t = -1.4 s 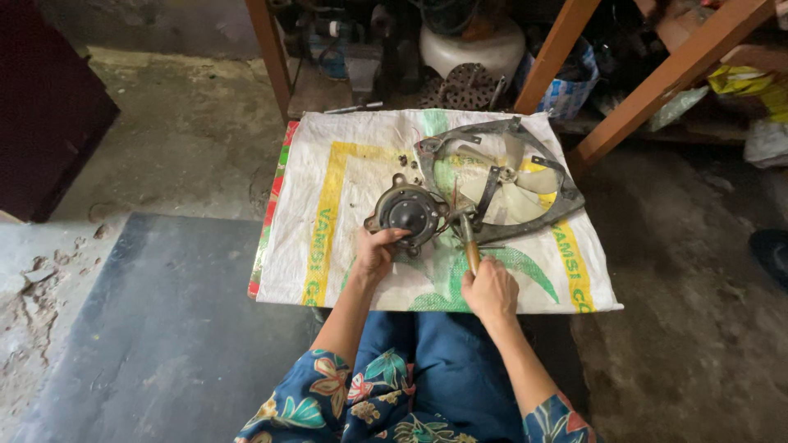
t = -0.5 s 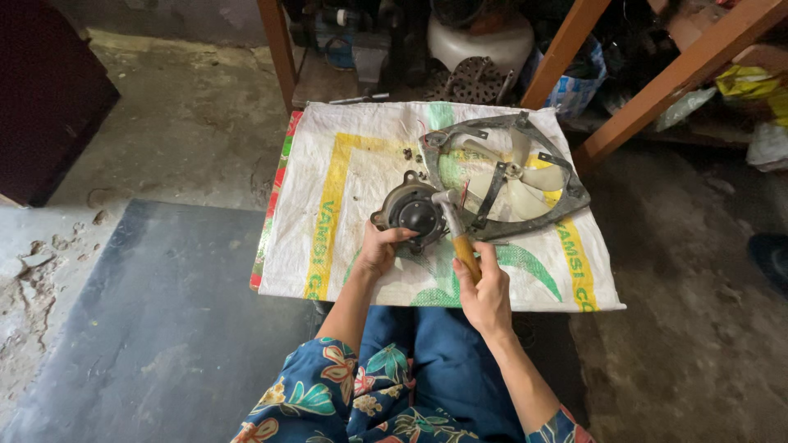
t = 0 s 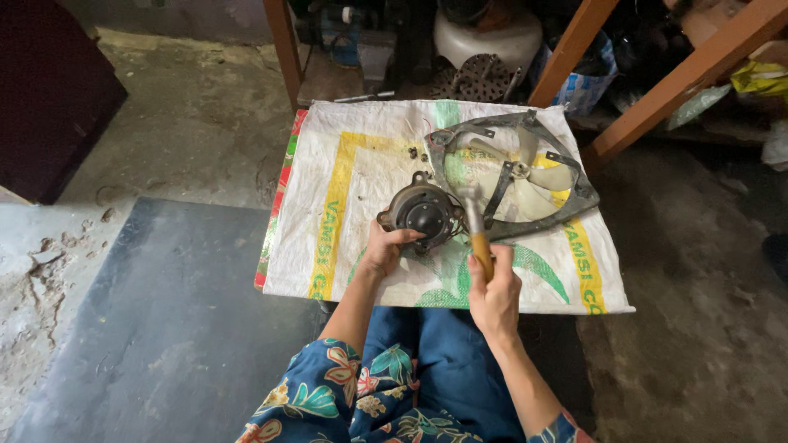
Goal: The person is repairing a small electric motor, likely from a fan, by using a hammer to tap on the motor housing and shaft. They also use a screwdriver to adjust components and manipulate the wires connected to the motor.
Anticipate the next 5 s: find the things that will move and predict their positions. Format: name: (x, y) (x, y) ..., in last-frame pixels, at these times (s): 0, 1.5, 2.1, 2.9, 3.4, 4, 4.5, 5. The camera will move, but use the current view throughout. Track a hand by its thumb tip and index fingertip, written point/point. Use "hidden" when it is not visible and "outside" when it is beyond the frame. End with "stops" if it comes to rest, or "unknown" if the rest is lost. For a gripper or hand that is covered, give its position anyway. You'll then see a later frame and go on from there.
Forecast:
hammer with wooden handle: (478, 236) (466, 278) (467, 276) (440, 236) (451, 253) (440, 282) (441, 285) (459, 275)
left hand: (410, 234)/(414, 204) (403, 224)/(409, 213) (405, 226)/(407, 213) (407, 227)/(410, 211) (407, 227)/(411, 216) (406, 230)/(409, 221) (404, 229)/(409, 217) (403, 226)/(408, 214)
right hand: (470, 252)/(483, 248) (462, 298)/(475, 291) (464, 295)/(477, 286) (439, 256)/(451, 247) (452, 276)/(464, 272) (447, 303)/(459, 289) (448, 306)/(458, 297) (462, 293)/(473, 286)

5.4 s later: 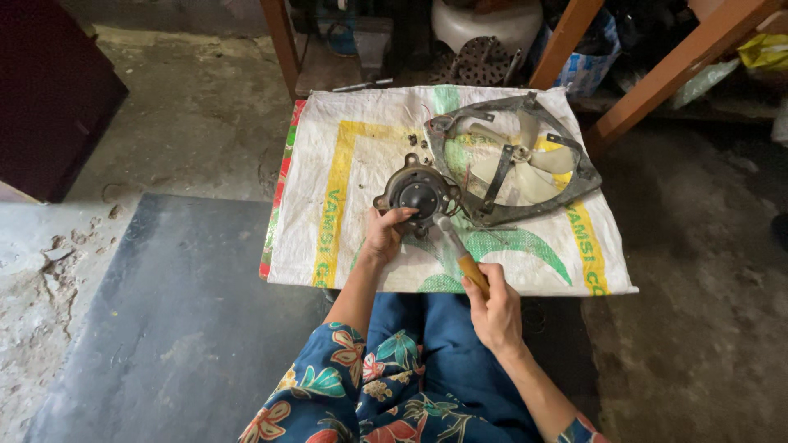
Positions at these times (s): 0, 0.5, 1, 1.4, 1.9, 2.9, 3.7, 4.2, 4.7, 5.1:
hammer with wooden handle: (463, 257) (450, 234) (455, 228) (486, 221) (516, 215) (537, 234) (541, 227) stops
left hand: (404, 213)/(410, 203) (408, 215)/(411, 200) (409, 218)/(413, 202) (409, 220)/(412, 194) (419, 232)/(411, 190) (395, 221)/(399, 210) (398, 223)/(405, 203) (388, 214)/(399, 204) (393, 218)/(402, 205) (402, 221)/(402, 187)
right hand: (465, 278)/(478, 269) (452, 256)/(464, 249) (456, 248)/(469, 245) (484, 243)/(500, 237) (516, 239)/(532, 225) (508, 231)/(515, 220) (480, 237)/(480, 231) (455, 232)/(459, 221) (450, 238)/(455, 234) (474, 230)/(473, 216)

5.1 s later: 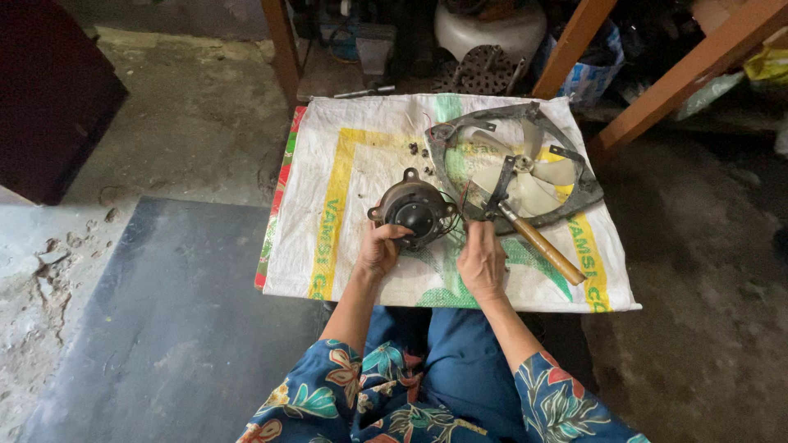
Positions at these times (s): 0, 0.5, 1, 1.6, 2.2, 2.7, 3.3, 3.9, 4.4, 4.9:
round black electric motor: (412, 214) (420, 217) (419, 216) (418, 218) (425, 224) (398, 233) (410, 217) (413, 220) (408, 221) (415, 225)
long thin metal bolt: hidden hidden hidden (481, 230) (507, 185) (450, 188) (454, 191) (483, 204) (507, 223) (500, 222)
left hand: (399, 232)/(400, 197) (406, 239)/(406, 199) (402, 226)/(408, 209) (403, 238)/(405, 201) (413, 262)/(411, 201) (365, 240)/(393, 215) (380, 222)/(410, 203) (378, 210)/(404, 206) (373, 211)/(401, 204) (377, 203)/(415, 201)
right hand: (472, 242)/(471, 228) (475, 236)/(475, 223) (478, 232)/(477, 224) (480, 232)/(482, 223) (524, 177)/(529, 172) (474, 174)/(475, 171) (487, 191)/(489, 190) (508, 198)/(509, 200) (516, 196)/(516, 198) (509, 192)/(514, 192)

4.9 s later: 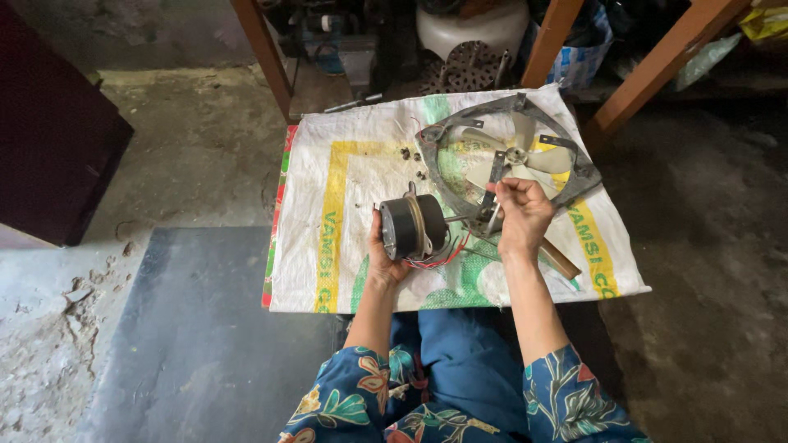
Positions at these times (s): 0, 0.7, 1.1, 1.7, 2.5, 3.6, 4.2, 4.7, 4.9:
round black electric motor: (412, 226) (389, 226) (390, 223) (394, 224) (416, 226) (418, 226) (425, 229) stops
long thin metal bolt: (495, 214) (445, 192) (445, 193) (443, 195) (457, 202) (452, 204) (457, 207) (467, 218) hidden
left hand: (372, 209)/(410, 203) (384, 212)/(411, 199) (386, 211)/(412, 198) (391, 211)/(415, 201) (380, 207)/(406, 204) (385, 209)/(404, 203) (395, 200)/(424, 207) (412, 195)/(423, 196) (397, 190)/(405, 193)
right hand: (501, 182)/(506, 182) (477, 185)/(486, 185) (473, 185)/(480, 184) (472, 188)/(478, 188) (470, 201)/(475, 197) (456, 201)/(456, 206) (455, 209)/(458, 219) (467, 216)/(469, 226) (462, 209)/(466, 221)

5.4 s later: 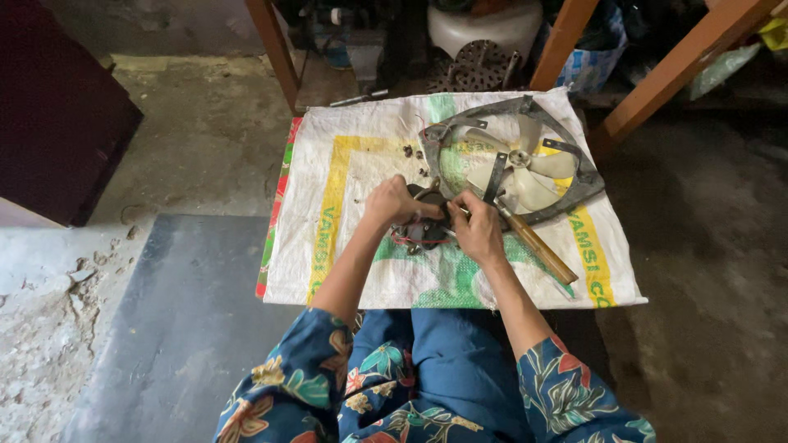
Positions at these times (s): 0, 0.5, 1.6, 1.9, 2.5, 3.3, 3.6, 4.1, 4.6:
round black electric motor: (420, 217) (426, 213) (414, 207) (415, 208) (414, 205) (412, 204) (403, 200) stops
hammer with wooden handle: (531, 239) (531, 239) (531, 239) (531, 239) (531, 239) (531, 239) (525, 232) (488, 241) (480, 237)
long thin metal bolt: hidden hidden (436, 213) (438, 214) (442, 212) (444, 207) (435, 194) stops
left hand: (439, 217)/(399, 195) (444, 212)/(411, 190) (426, 223)/(396, 182) (431, 226)/(393, 187) (431, 224)/(398, 184) (431, 219)/(393, 185) (430, 210)/(381, 193) (434, 210)/(384, 196) (430, 208)/(374, 197)
right hand: (453, 205)/(455, 206) (462, 206)/(464, 205) (446, 218)/(445, 218) (442, 212)/(445, 218) (450, 214)/(454, 215) (454, 207)/(464, 212) (513, 226)/(528, 212) (484, 244)/(498, 237) (467, 245)/(486, 235)

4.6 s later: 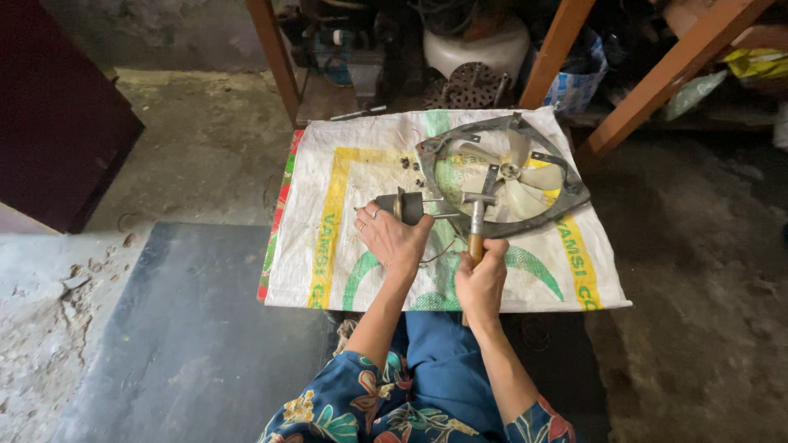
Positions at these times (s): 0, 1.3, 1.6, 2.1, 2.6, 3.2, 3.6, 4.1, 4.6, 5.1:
round black electric motor: (399, 209) (401, 209) (400, 210) (402, 211) (402, 210) (401, 210) (404, 213) (425, 216) (429, 221) (431, 231)
hammer with wooden handle: (475, 242) (467, 243) (463, 242) (463, 243) (457, 242) (454, 242) (485, 227) (466, 226) hidden hidden
left hand: (427, 217)/(375, 205) (427, 218)/(374, 206) (428, 217)/(375, 205) (428, 218)/(375, 207) (429, 219)/(376, 207) (429, 219)/(376, 207) (431, 224)/(378, 205) (448, 227)/(401, 205) (457, 237)/(419, 213) (456, 252)/(407, 218)
right hand: (462, 252)/(480, 242) (454, 254)/(469, 242) (454, 254)/(469, 242) (450, 253)/(464, 244) (448, 253)/(463, 243) (446, 252)/(462, 242) (477, 235)/(492, 227) (479, 222)/(474, 211) (467, 233)/(465, 221) (472, 236)/(473, 229)

